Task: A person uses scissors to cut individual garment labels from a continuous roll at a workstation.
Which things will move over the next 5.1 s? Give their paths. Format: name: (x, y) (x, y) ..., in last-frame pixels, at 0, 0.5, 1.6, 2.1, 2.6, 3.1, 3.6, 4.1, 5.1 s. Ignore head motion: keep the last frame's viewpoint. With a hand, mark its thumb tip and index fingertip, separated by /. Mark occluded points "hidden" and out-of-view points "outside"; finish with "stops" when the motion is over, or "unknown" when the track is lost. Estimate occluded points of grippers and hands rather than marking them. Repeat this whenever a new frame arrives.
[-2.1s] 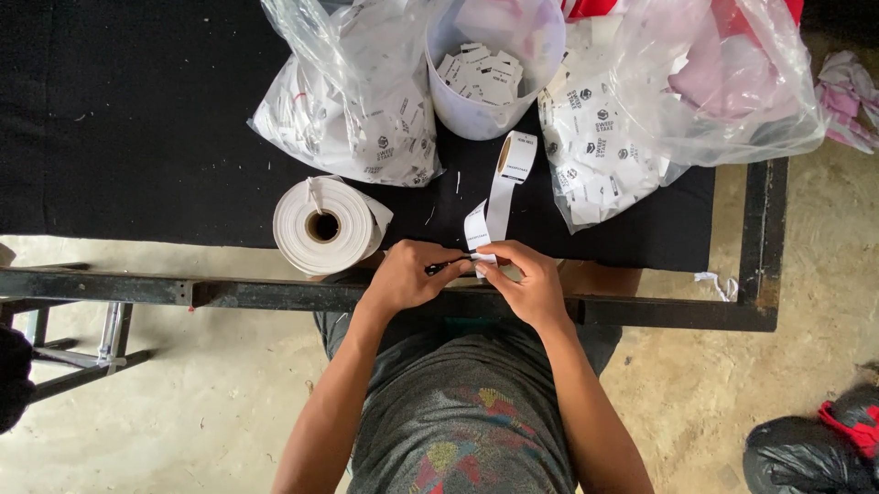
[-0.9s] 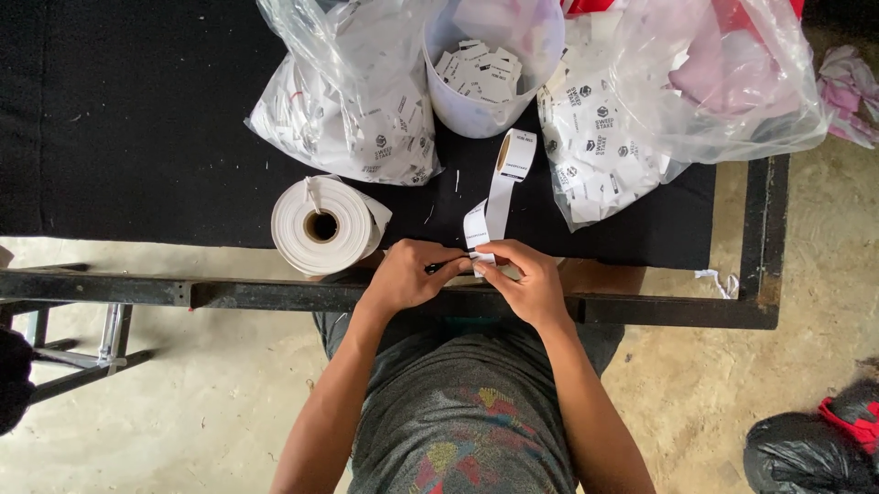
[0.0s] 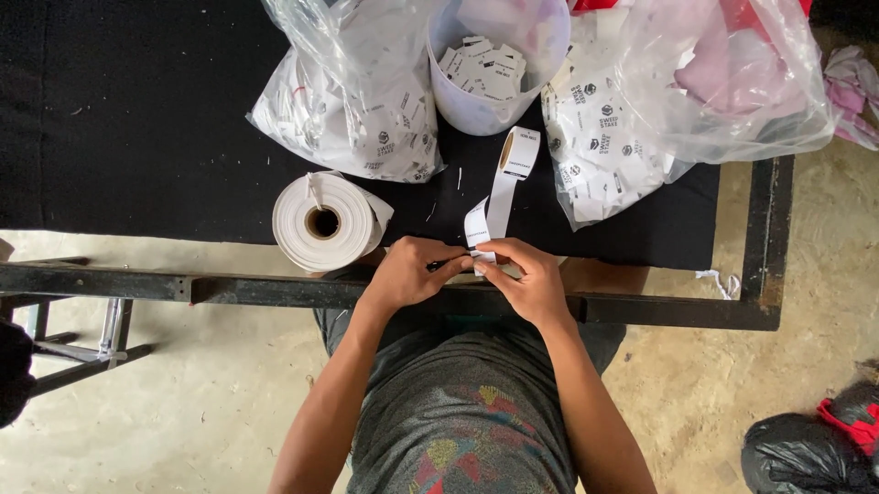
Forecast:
red and green thread snips: (446, 261) (447, 260) (447, 259) (444, 254) (432, 236) (434, 233) (443, 241) (463, 234) hidden
cut white garment label: hidden hidden hidden (490, 254) (519, 231) stops
left hand: (472, 261)/(474, 249) (471, 259)/(475, 251) (469, 256)/(476, 248) (466, 253)/(467, 243) (429, 227)/(444, 257) (434, 230)/(446, 245) (457, 241)/(452, 233) (469, 238)/(460, 228) (465, 231)/(457, 225)
right hand: (476, 261)/(475, 245) (475, 263)/(473, 247) (476, 264)/(474, 245) (481, 257)/(484, 237) (519, 241)/(531, 247) stops

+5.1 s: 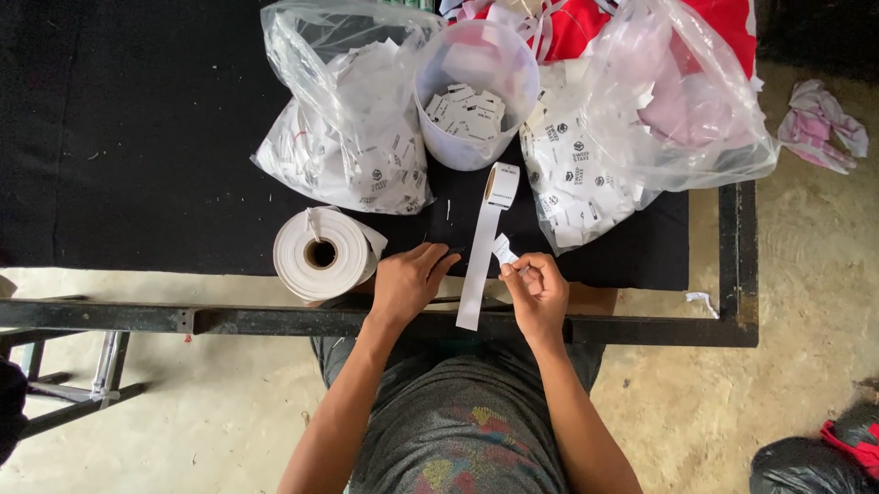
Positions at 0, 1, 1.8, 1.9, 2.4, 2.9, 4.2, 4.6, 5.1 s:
cut white garment label: (504, 251) (502, 255) (473, 256) (471, 252) hidden hidden hidden hidden hidden
left hand: (455, 257)/(448, 252) (473, 231)/(449, 210) (481, 267)/(475, 264) (479, 257)/(477, 253) (462, 147)/(471, 126) (496, 100)/(505, 98) (477, 66)/(497, 76) (452, 251)/(445, 236) (439, 268)/(429, 250)
right hand: (504, 265)/(515, 269) (509, 265)/(508, 262) (486, 284)/(488, 278) (487, 280)/(488, 278) (492, 271)/(492, 268) (493, 271)/(494, 265) (496, 272)/(495, 267) (502, 269)/(494, 272) (501, 272)/(492, 275)

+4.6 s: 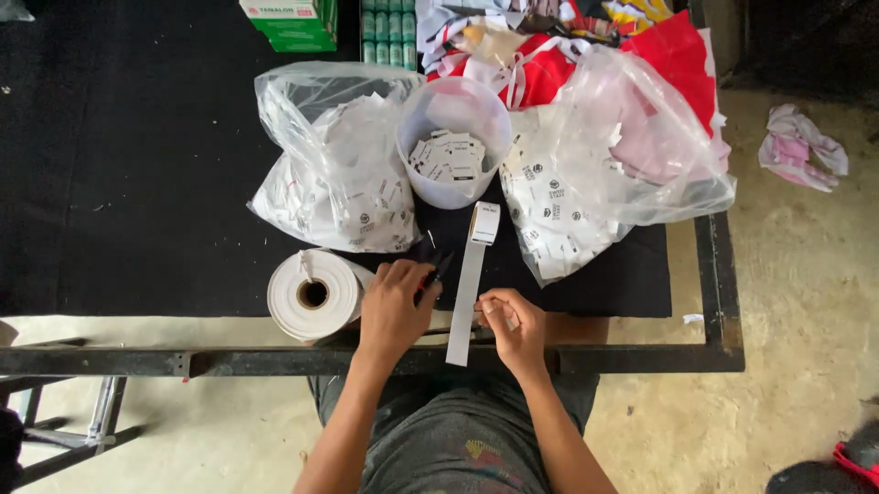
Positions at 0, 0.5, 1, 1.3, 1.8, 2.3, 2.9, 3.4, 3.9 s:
red and green thread snips: (433, 276) (420, 287) (460, 310) (480, 303) (497, 283) (499, 286) (497, 271) stops
left hand: (437, 284)/(431, 270) (426, 300)/(416, 283) (468, 319)/(459, 301) (467, 313)/(473, 299) (444, 330)/(465, 320) (447, 336)/(459, 332) (455, 290)/(459, 292) (461, 294)/(463, 294) (454, 285)/(462, 290)
right hand: (486, 300)/(479, 302) (485, 303)/(476, 305) (456, 323)/(460, 309) (471, 313)/(476, 311) (498, 285)/(511, 266) (504, 288)/(524, 268) (472, 316)/(466, 314) (479, 292)/(472, 290) (478, 298)/(472, 294)

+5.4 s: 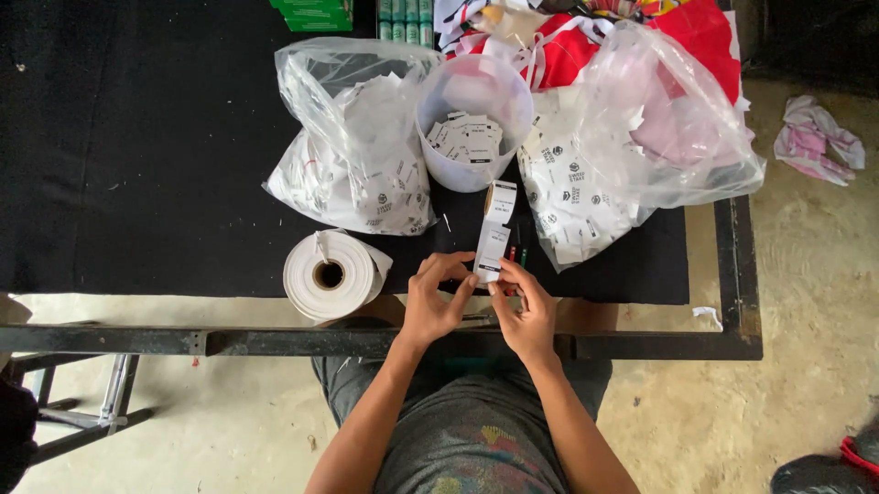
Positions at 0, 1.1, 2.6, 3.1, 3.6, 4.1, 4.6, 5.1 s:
left hand: (475, 276)/(474, 257) (480, 279)/(483, 273) (481, 282)/(485, 279) (479, 278)/(486, 275) (482, 279)/(483, 274) stops
right hand: (493, 284)/(500, 260) (493, 280)/(489, 272) stops

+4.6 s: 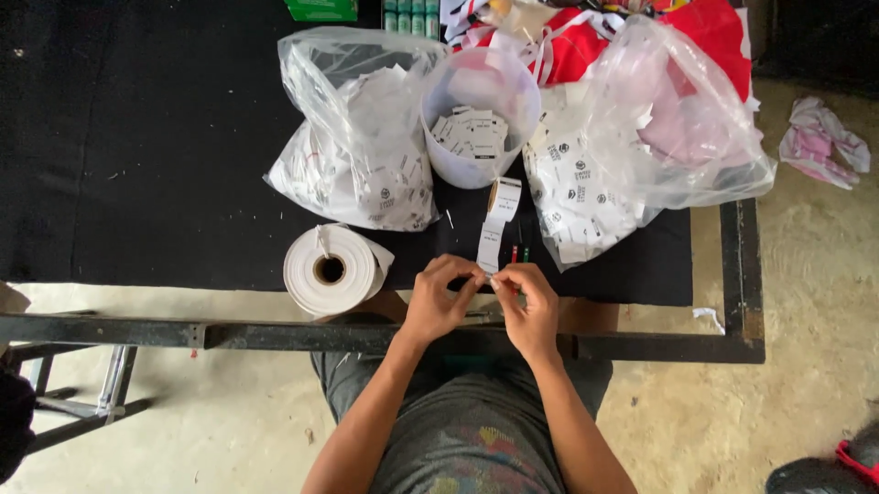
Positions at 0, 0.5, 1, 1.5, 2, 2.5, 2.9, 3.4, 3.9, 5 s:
red and green thread snips: (521, 252) (521, 252) (521, 252) (520, 260) (536, 257) (525, 276) (514, 279) (508, 271) (494, 283) (488, 285)
right hand: (495, 277)/(494, 278) (496, 275)/(494, 277) (496, 275)/(494, 278) (515, 269)/(521, 254) (544, 272)/(547, 249) (539, 288)/(524, 265) (533, 281)/(521, 258) (513, 281)/(506, 265) (489, 290)/(489, 277) (492, 291)/(483, 280)

